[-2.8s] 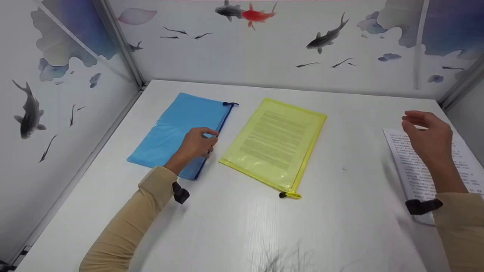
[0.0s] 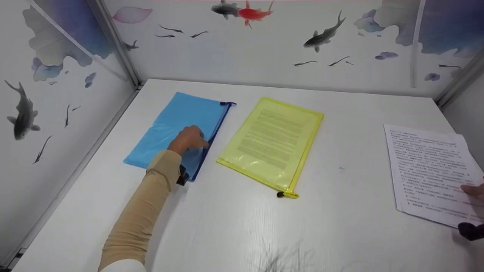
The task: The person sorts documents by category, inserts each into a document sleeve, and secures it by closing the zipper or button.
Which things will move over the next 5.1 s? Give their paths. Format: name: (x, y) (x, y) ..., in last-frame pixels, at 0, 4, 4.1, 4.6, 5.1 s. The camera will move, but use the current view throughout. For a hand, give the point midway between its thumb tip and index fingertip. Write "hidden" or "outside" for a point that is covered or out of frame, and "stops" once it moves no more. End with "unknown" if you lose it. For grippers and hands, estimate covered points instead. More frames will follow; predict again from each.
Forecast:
blue zippered document sleeve: (180, 130) (185, 125) (192, 120) (222, 124) (251, 135)
left hand: (209, 142) (202, 122) (208, 119) (237, 121) (263, 128)

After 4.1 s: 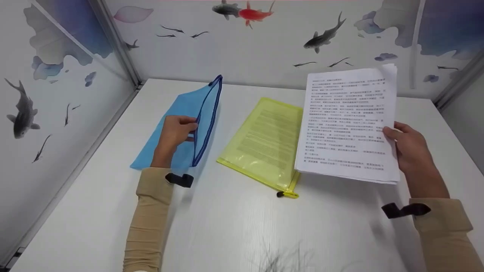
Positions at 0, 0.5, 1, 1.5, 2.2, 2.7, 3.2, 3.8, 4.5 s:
blue zippered document sleeve: (185, 125) (215, 127) (243, 136) (243, 136) (250, 138) stops
stack of printed white papers: (348, 124) (347, 123) (345, 122) (317, 120) (310, 127) (311, 130) (315, 125) (314, 123) (314, 119)
left hand: (201, 124) (230, 124) (256, 131) (257, 131) (268, 131) (269, 132) stops
right hand: (387, 123) (387, 123) (385, 123) (359, 124) (351, 129) (349, 127) (351, 116) (354, 113) (352, 118)

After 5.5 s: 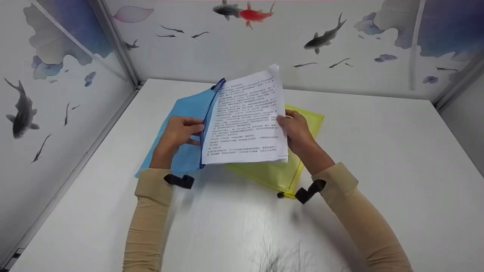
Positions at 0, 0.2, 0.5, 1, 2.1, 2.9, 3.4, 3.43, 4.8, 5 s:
blue zippered document sleeve: (182, 127) (183, 128) (184, 128) (182, 128) (184, 129) (186, 126) (188, 126) (187, 126) (192, 126) (192, 126)
stack of printed white papers: (246, 120) (244, 120) (240, 123) (238, 123) (229, 123) (221, 122) stops
right hand: (283, 114) (280, 113) (273, 114) (271, 118) (255, 123) (237, 122) (231, 124) (231, 124) (229, 121) (229, 120)

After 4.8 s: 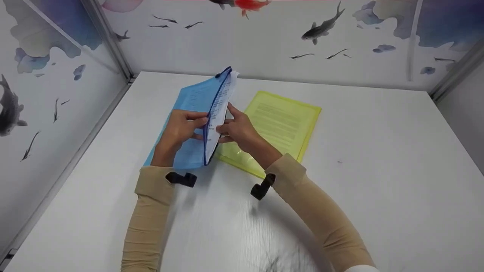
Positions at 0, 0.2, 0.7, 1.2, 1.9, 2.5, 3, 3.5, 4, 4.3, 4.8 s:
blue zippered document sleeve: (188, 121) (188, 121) (190, 121) (198, 123) (192, 121) (194, 121) (197, 122) (196, 121) (197, 123) stops
right hand: (226, 115) (226, 114) (233, 108) (231, 112) (222, 122) (222, 124) (234, 109) (240, 89) (245, 70) (244, 69) (250, 72)

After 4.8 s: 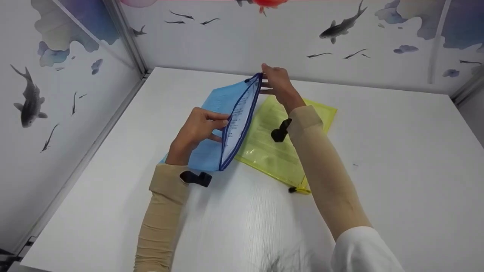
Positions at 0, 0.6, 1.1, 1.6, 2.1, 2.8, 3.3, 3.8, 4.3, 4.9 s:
blue zippered document sleeve: (215, 121) (217, 124) (212, 120) (211, 121) (206, 118) (206, 116) (209, 116) (213, 111) (216, 112) (227, 110)
stack of printed white papers: (237, 122) (238, 131) (220, 116) (211, 121) (206, 118) (206, 116) (209, 116) (213, 111) (216, 112) (227, 110)
left hand: (233, 121) (237, 129) (231, 130) (242, 92) (250, 78) (253, 88) (257, 92) (255, 102) (252, 112) (242, 135)
right hand: (266, 70) (269, 77) (268, 73) (266, 72) (263, 70) (264, 69) (266, 69) (270, 64) (270, 61) (279, 58)

